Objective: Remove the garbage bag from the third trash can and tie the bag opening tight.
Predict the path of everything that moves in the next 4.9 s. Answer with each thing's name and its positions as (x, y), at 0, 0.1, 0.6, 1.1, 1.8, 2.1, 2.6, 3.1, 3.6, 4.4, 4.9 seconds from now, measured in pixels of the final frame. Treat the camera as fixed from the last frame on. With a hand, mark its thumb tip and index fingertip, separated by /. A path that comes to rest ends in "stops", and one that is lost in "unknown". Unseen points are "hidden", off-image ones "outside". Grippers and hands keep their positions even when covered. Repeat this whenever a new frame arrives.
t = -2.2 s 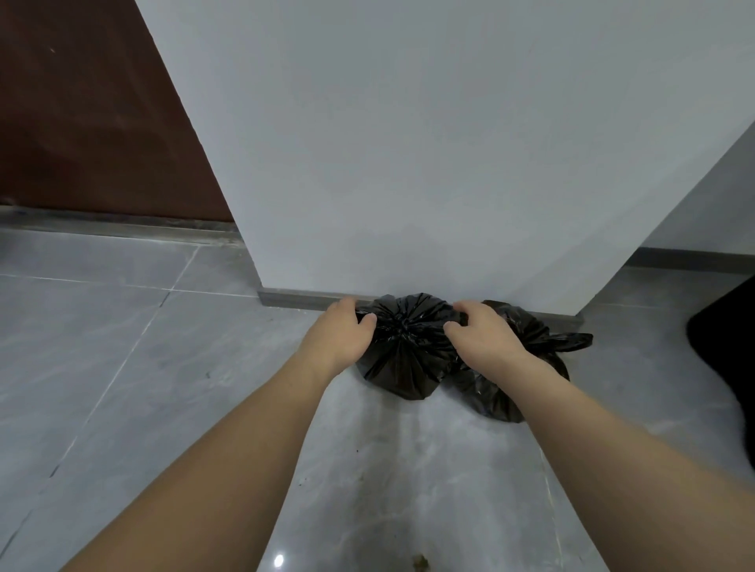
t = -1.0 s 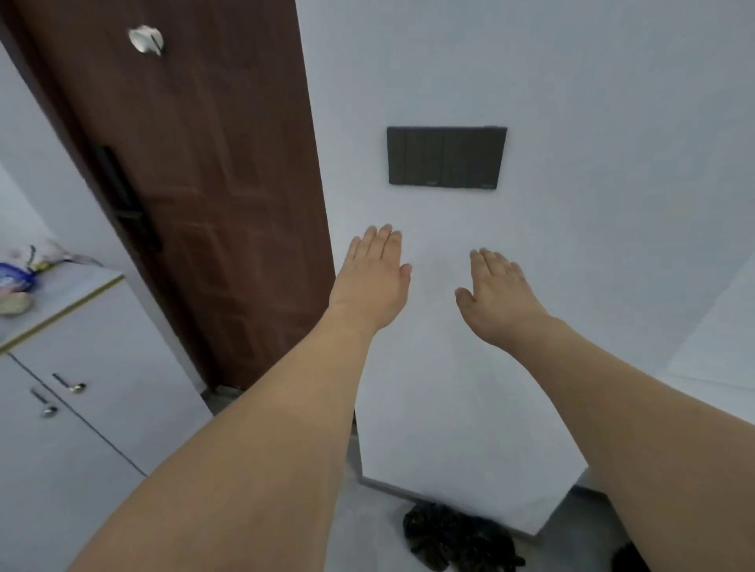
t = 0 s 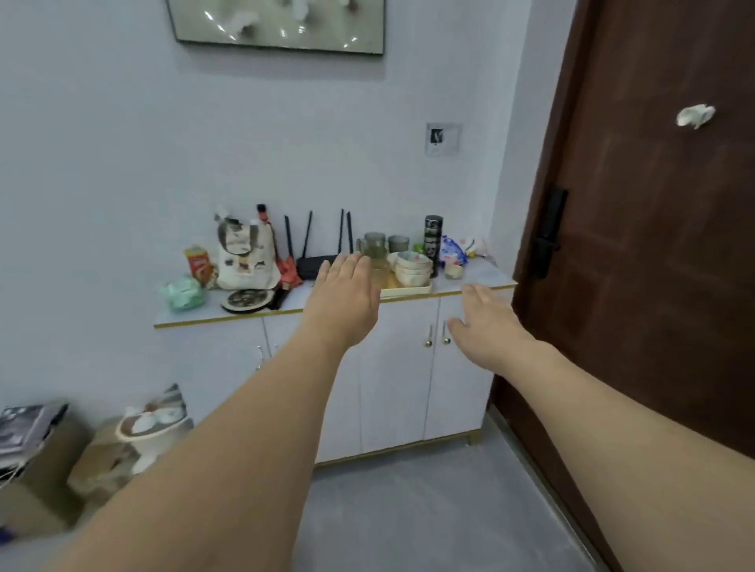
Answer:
left hand: (374, 283)/(364, 258) (302, 286)/(292, 260) outside outside unknown
right hand: (451, 314)/(466, 282) (384, 312)/(400, 277) outside outside unknown

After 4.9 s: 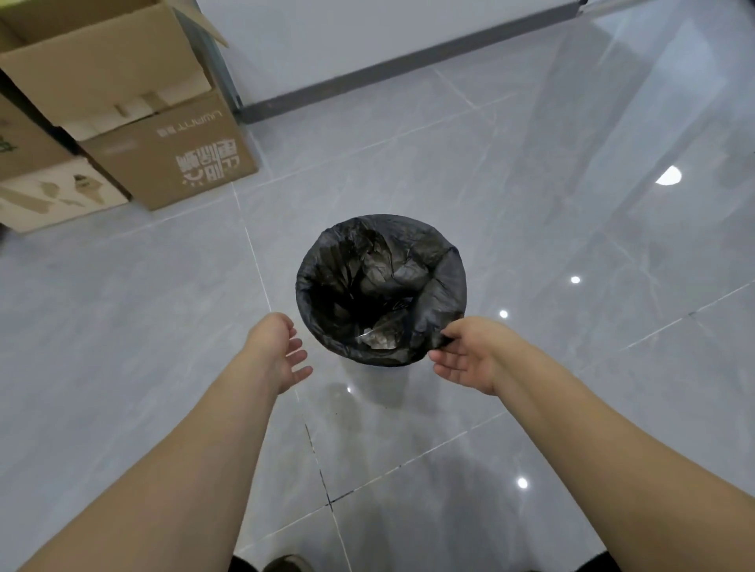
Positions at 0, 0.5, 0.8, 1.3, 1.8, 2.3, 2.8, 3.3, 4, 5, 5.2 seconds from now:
black plastic garbage bag: (381, 290) (372, 297) (376, 289) (377, 274) (373, 273) (366, 281) (364, 267) (406, 269) (536, 250) (465, 382) (463, 374)
left hand: (293, 329)/(304, 333) (331, 347)/(344, 348) (323, 355)/(326, 357) (311, 245)/(314, 246) (304, 233)/(297, 245) (278, 269)/(277, 284) (276, 204)/(283, 214) (363, 209)/(371, 217) (539, 198)/(600, 203) (478, 336)/(452, 301) (455, 352)/(439, 343)
right hand: (444, 337)/(434, 339) (421, 346)/(408, 357) (427, 339)/(412, 343) (452, 261)/(445, 264) (440, 219)/(428, 228) (430, 264)/(421, 272) (449, 240)/(432, 223) (506, 208)/(487, 174) (658, 166)/(640, 164) (562, 246)/(540, 249) (602, 232)/(574, 235)

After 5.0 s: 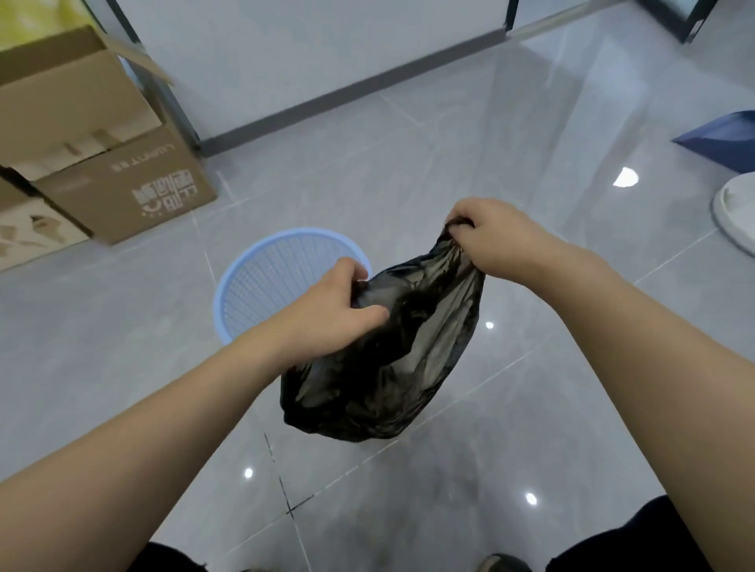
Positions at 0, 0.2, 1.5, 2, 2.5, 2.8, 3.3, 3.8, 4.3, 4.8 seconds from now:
black plastic garbage bag: (383, 354) (385, 349) (375, 349) (383, 391) (493, 316) (469, 346) (479, 345) (471, 343) (460, 365) (473, 338)
left hand: (389, 307)/(368, 281) (380, 331)/(369, 326) (316, 343)/(310, 351) (318, 438)/(308, 454) (417, 353)/(416, 352) (400, 413)/(403, 415) (410, 383)/(404, 383) (401, 341)/(394, 349) (423, 327)/(431, 330) (437, 312)/(449, 311)
right hand: (457, 219)/(444, 226) (489, 202)/(471, 209) (480, 263)/(477, 269) (461, 349)/(477, 365) (546, 281)/(562, 293) (530, 308)/(515, 300) (452, 356)/(446, 358) (450, 356)/(428, 350) (444, 399)/(453, 397) (520, 337)/(520, 333)

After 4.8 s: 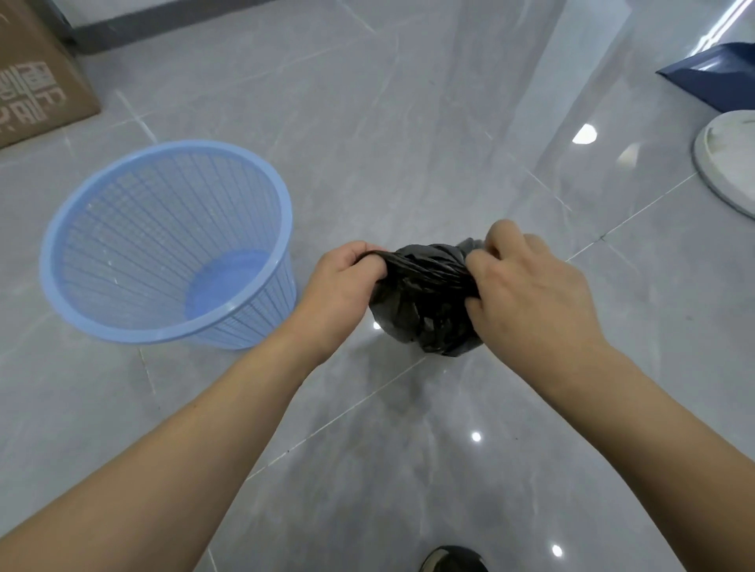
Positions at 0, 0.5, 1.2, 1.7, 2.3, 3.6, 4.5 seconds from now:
black plastic garbage bag: (427, 297) (437, 338) (448, 348) (444, 350) (466, 346) (459, 342) (437, 343)
left hand: (379, 261)/(397, 260) (416, 289)/(417, 288) (412, 309)/(439, 302) (405, 303)/(424, 294) (454, 335)/(453, 324) (437, 309)/(438, 315) (430, 312)/(407, 340)
right hand: (489, 295)/(490, 290) (475, 319)/(453, 299) (458, 332)/(464, 347) (458, 333)/(451, 340) (482, 308)/(467, 329) (479, 302)/(462, 318) (481, 301)/(493, 301)

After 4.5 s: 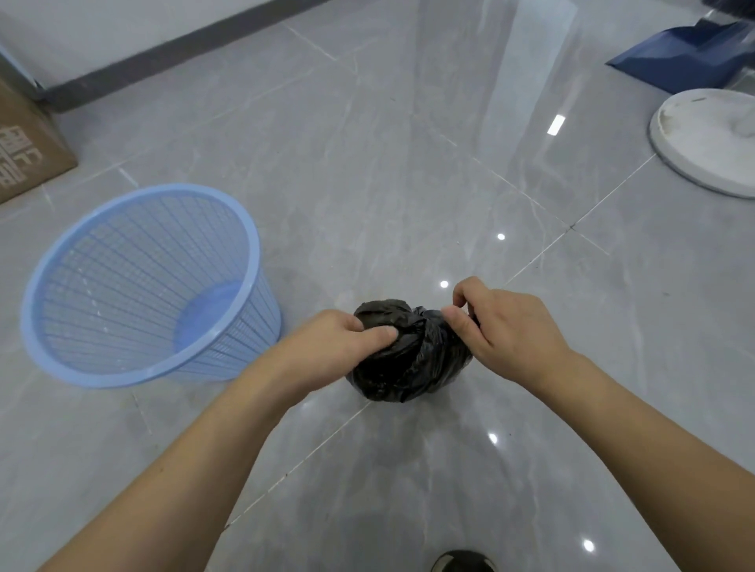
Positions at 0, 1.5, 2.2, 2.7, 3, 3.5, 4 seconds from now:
black plastic garbage bag: (410, 351) (406, 341) (418, 350) (438, 356) (441, 379) (429, 381) (434, 378)
left hand: (399, 323)/(383, 352) (365, 294)/(378, 303) (382, 304)/(393, 308) (420, 343)/(414, 327) (421, 340)/(422, 343) (403, 338)/(404, 336) (419, 352)/(415, 341)
right hand: (445, 307)/(461, 304) (426, 345)/(439, 347) (443, 329)/(429, 320) (438, 329)/(436, 329) (432, 342)/(433, 348) (436, 344)/(425, 348) (445, 344)/(415, 354)

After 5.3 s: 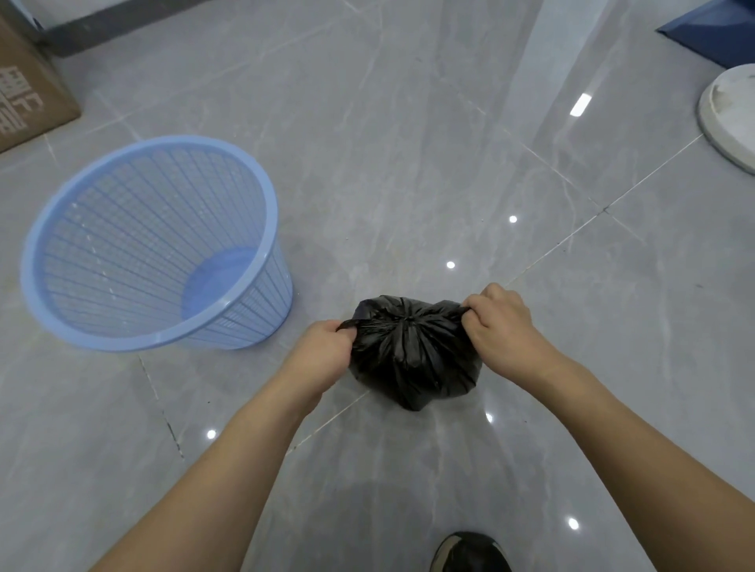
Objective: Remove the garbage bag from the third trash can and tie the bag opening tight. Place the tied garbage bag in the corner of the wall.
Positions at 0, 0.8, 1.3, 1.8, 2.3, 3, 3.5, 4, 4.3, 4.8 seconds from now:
black plastic garbage bag: (413, 350) (404, 319) (334, 104) hidden hidden hidden hidden hidden hidden hidden
left hand: (353, 326)/(362, 342) (368, 287)/(371, 279) (260, 28)/(278, 35) unknown
right hand: (473, 305)/(460, 315) (430, 276)/(425, 271) (371, 40)/(363, 36) unknown

